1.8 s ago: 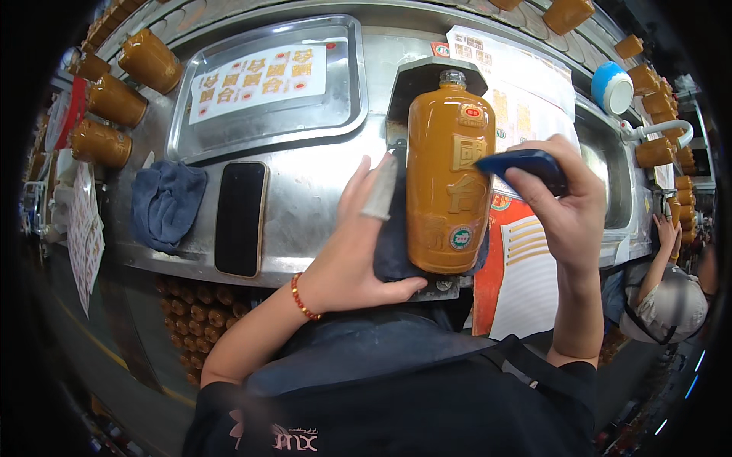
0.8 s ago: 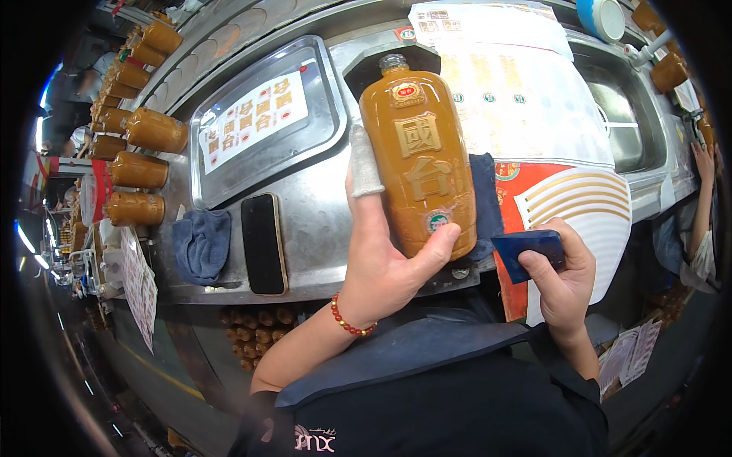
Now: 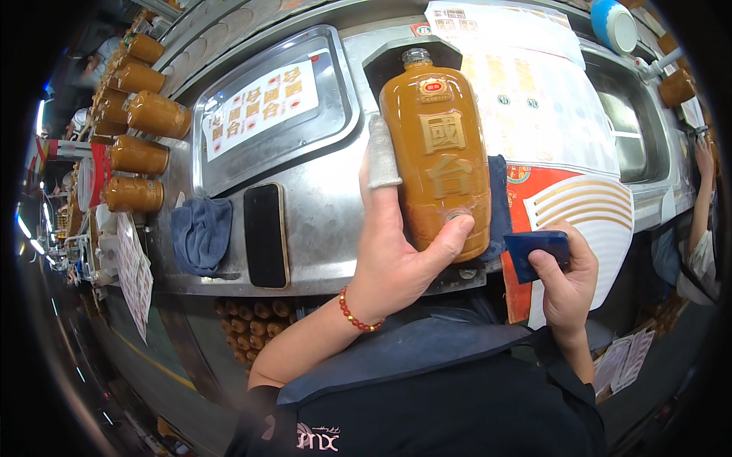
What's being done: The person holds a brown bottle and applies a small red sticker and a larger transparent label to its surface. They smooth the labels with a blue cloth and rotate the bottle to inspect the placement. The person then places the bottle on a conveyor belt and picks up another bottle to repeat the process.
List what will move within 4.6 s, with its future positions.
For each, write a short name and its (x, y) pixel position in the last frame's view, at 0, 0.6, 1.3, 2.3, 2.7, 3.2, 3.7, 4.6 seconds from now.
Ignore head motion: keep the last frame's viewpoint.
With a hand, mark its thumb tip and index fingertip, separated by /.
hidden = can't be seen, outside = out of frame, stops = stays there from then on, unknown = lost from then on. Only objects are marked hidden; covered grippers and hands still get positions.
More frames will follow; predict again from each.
brown bottle with gold characters and labels: (436, 160) (431, 159) (428, 162) (425, 160) (432, 102) stops
blue plastic scraper: (535, 252) (506, 252) (485, 238) (472, 257) (480, 181) (622, 238) (639, 256) (624, 286)
crumpled blue cloth: (201, 234) (201, 234) (201, 234) (201, 234) (206, 229) (441, 207) (430, 165) (406, 194)
left hand: (460, 220)/(399, 135) (469, 256)/(399, 137) (482, 257)/(420, 138) (466, 259)/(405, 146) (214, 230)/(190, 216) (424, 262)/(414, 237) (486, 260)/(485, 239) (461, 251)/(488, 213)
right hand: (527, 254)/(534, 246) (513, 262)/(509, 240) (508, 258)/(483, 227) (491, 237)/(463, 225) (496, 200)/(474, 180) (603, 243)/(624, 226) (630, 264)/(643, 245) (622, 286)/(628, 275)

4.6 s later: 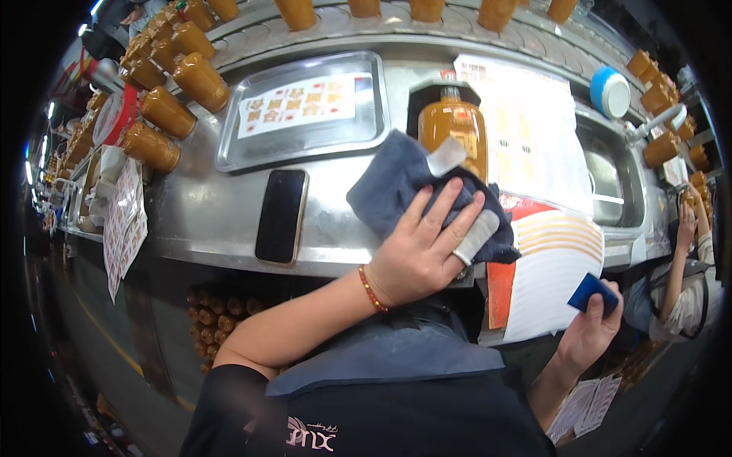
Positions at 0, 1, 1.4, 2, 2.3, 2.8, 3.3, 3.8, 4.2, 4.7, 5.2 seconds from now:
brown bottle with gold characters and labels: (454, 135) (454, 135) (447, 168) (448, 169) (451, 170) (450, 170) (457, 173) (466, 176) (492, 168) (203, 310) (251, 435)
blue plastic scraper: (594, 295) (477, 238) (488, 230) (520, 240) (482, 261) (508, 244) (520, 145) (446, 274) (546, 171) (561, 143) (472, 76)
crumpled blue cloth: (417, 197) (210, 204) stops
left hand: (456, 250)/(482, 218) (310, 224)/(240, 170) (472, 254)/(440, 149) (465, 246)/(425, 146) (459, 219)/(418, 141) (454, 208)/(417, 135) (428, 109)/(445, 121) (463, 89)/(470, 106) (484, 92)/(495, 103) (161, 306)/(166, 288) (245, 437)/(244, 441)
right hand: (591, 294)/(597, 286) (494, 244)/(484, 220) (498, 239)/(490, 212) (502, 243)/(510, 224) (472, 265)/(475, 251) (493, 251)/(498, 230) (504, 175)/(492, 155) (479, 246)/(454, 240) (549, 176)/(548, 168) (522, 128)/(521, 107) (439, 106)/(430, 86)

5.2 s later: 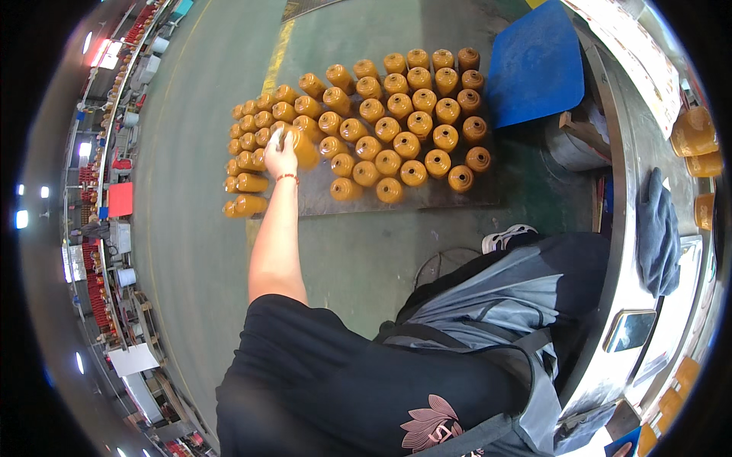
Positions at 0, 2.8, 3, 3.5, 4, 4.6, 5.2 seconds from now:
blue plastic scraper: (622, 444) hidden (649, 425) (613, 448) outside outside outside
plain brown bottle: hidden (665, 403) (660, 413) hidden (586, 432) (591, 436) (595, 437)
left hand: (289, 133)/(280, 129) (400, 145)/(381, 148) (431, 105)/(429, 110) (649, 406)/(673, 366) (591, 452)/(622, 411) (581, 445)/(626, 421) (573, 438)/(621, 409)

